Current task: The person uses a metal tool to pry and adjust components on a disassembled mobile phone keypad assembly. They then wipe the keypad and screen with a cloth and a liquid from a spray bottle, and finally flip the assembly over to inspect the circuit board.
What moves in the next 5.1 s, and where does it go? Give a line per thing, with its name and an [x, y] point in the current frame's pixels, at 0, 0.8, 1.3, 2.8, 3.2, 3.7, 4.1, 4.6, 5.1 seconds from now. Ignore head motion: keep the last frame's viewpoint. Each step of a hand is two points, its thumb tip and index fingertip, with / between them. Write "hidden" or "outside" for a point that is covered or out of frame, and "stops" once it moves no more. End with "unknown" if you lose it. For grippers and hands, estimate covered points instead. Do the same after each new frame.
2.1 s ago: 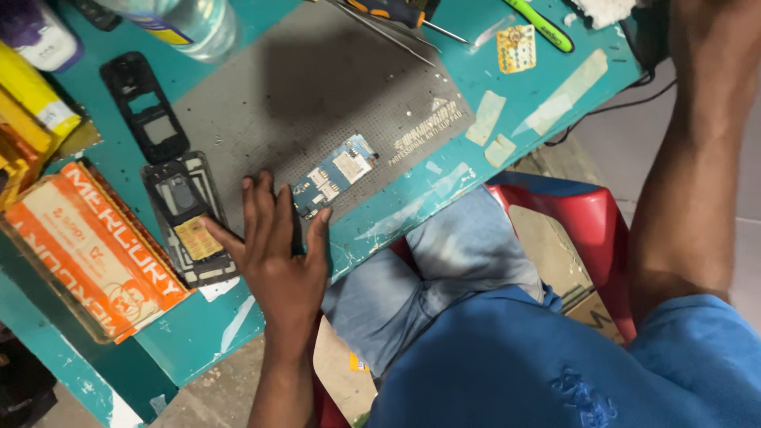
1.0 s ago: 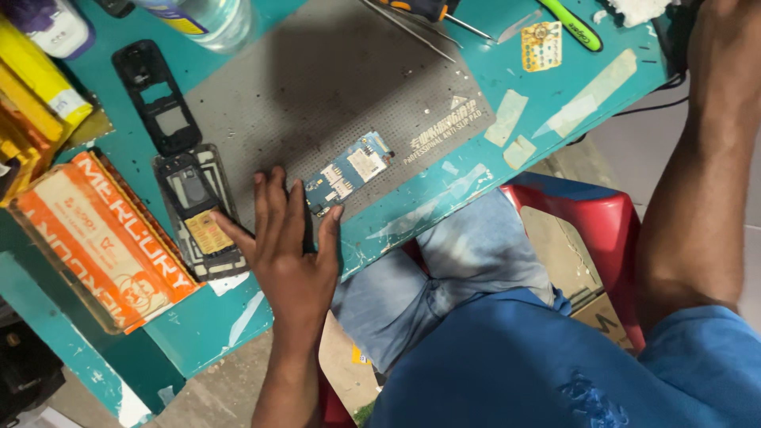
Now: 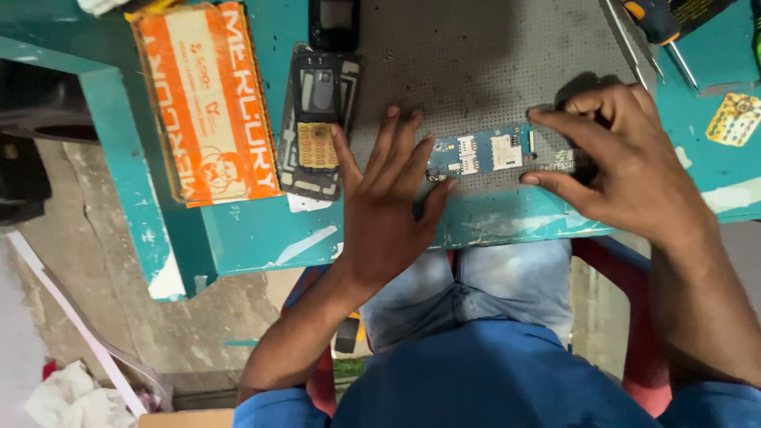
blue phone circuit board with screen: [482, 152] [476, 150] [479, 149] [475, 152] [475, 152] [475, 150] [492, 178] [477, 183] [451, 182]
left hand: [448, 183]/[428, 142] [443, 179]/[425, 135] [442, 177]/[424, 133] [441, 178]/[423, 137] [442, 178]/[424, 136] [442, 178]/[426, 138] [439, 181]/[434, 168] [428, 198]/[424, 141] [419, 197]/[432, 150]
right hand: [526, 188]/[534, 117] [527, 184]/[539, 125] [530, 175]/[539, 124] [521, 178]/[534, 130] [521, 177]/[531, 129] [522, 176]/[534, 127] [541, 173]/[556, 160] [531, 213]/[526, 210] [493, 227]/[475, 230]

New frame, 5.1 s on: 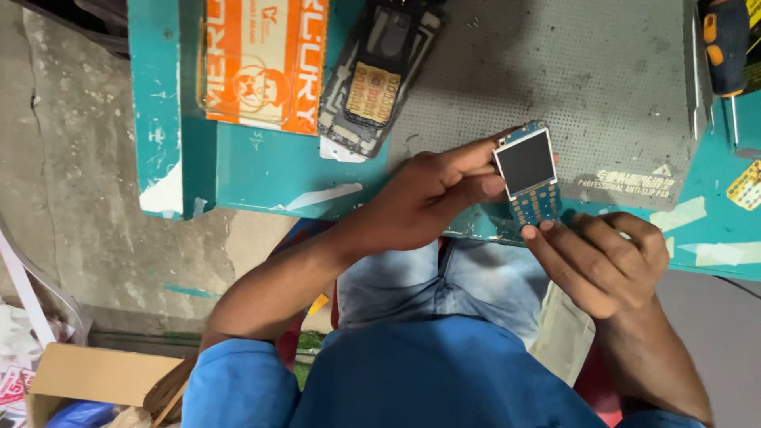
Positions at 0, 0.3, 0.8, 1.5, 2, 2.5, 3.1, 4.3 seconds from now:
left hand: [502, 182]/[524, 136] [500, 176]/[526, 122] [501, 175]/[529, 138] [498, 169]/[525, 140] [497, 167]/[522, 132] [504, 198]/[524, 144] [511, 210]/[529, 140] [502, 193]/[519, 138]
right hand: [541, 231]/[525, 229] [528, 235]/[513, 232] [524, 238]/[514, 239] [531, 230]/[535, 229] [542, 211]/[546, 211] [540, 211]/[544, 213] [536, 209]/[538, 205] [550, 210]/[554, 202]

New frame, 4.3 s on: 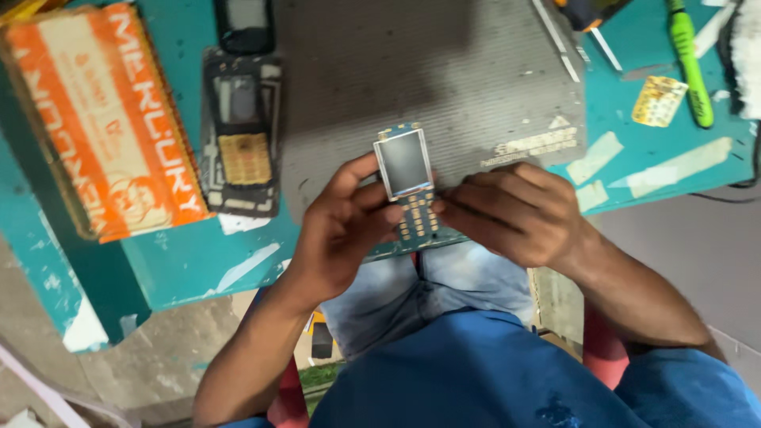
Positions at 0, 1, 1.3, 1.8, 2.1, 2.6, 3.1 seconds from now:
blue phone circuit board with screen: [408, 182] [408, 181] [407, 177] [384, 155] [385, 158] [402, 185] [419, 151]
left hand: [396, 213]/[396, 156] [402, 216]/[395, 150] [402, 216]/[391, 148] [378, 193]/[356, 133] [381, 204]/[356, 131] [401, 219]/[397, 173] [398, 217]/[380, 147]
right hand: [449, 213]/[444, 207] [457, 212]/[441, 200] [460, 209]/[445, 199] [449, 198]/[448, 186] [434, 206]/[433, 192] [451, 227]/[450, 202] [472, 179]/[469, 160]

